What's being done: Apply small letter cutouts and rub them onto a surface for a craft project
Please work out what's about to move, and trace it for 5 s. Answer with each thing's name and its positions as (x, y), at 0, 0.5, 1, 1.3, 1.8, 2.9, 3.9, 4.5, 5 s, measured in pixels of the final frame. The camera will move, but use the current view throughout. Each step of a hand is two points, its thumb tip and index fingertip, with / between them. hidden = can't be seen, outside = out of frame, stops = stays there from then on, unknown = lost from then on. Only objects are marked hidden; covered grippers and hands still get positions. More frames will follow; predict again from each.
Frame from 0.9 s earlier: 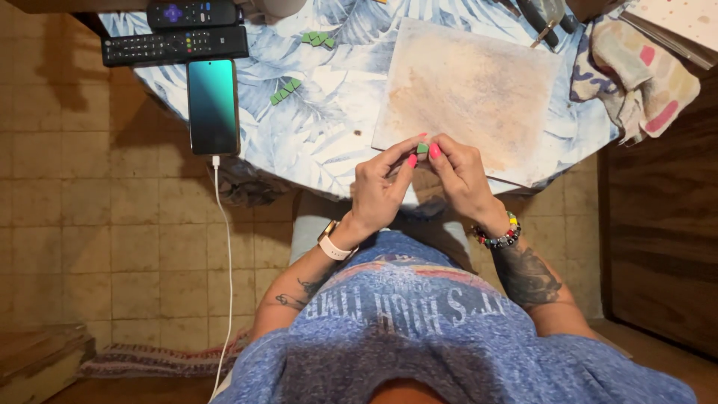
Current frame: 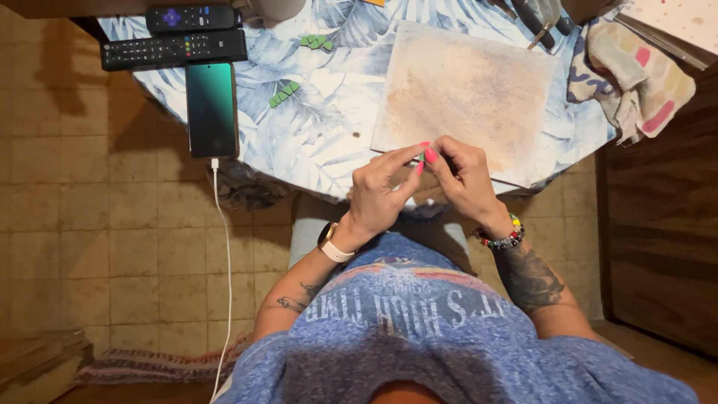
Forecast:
small green tile piece: (422, 156) hidden hidden hidden hidden (437, 149) hidden (301, 64) (300, 64)
left hand: (426, 166)/(428, 145) (423, 170)/(423, 150) (435, 207)/(421, 156) (437, 211)/(420, 155) (438, 211)/(421, 157) (423, 159)/(437, 134) (331, 131)/(338, 112) (324, 122)/(328, 101) (322, 123)/(326, 101)
right hand: (427, 152)/(430, 166) (433, 151)/(433, 161) (429, 136)/(437, 132) (434, 141)/(442, 136) (400, 103)/(408, 100) (445, 150)/(444, 163) (302, 68)/(309, 63) (308, 71)/(306, 51) (306, 73)/(302, 54)

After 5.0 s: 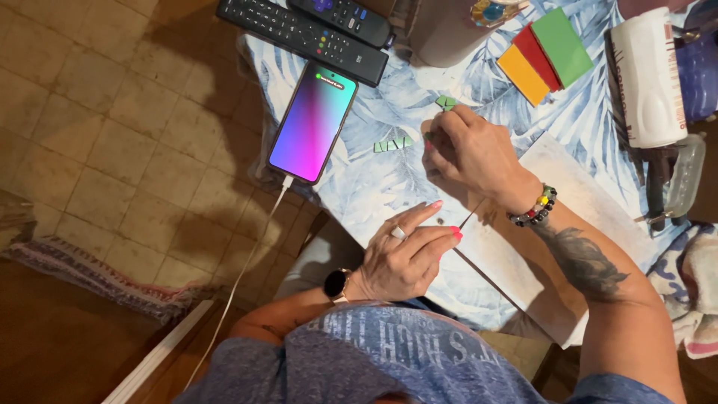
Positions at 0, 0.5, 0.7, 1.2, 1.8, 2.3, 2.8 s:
small green tile piece: (427, 136) (427, 135) (427, 134) (422, 133) (413, 139) stops
right hand: (430, 151)/(437, 130) (431, 149)/(435, 125) (429, 146)/(436, 126) (429, 144)/(430, 125) (421, 147)/(424, 133) (498, 107)/(494, 96) (461, 113)/(466, 95)

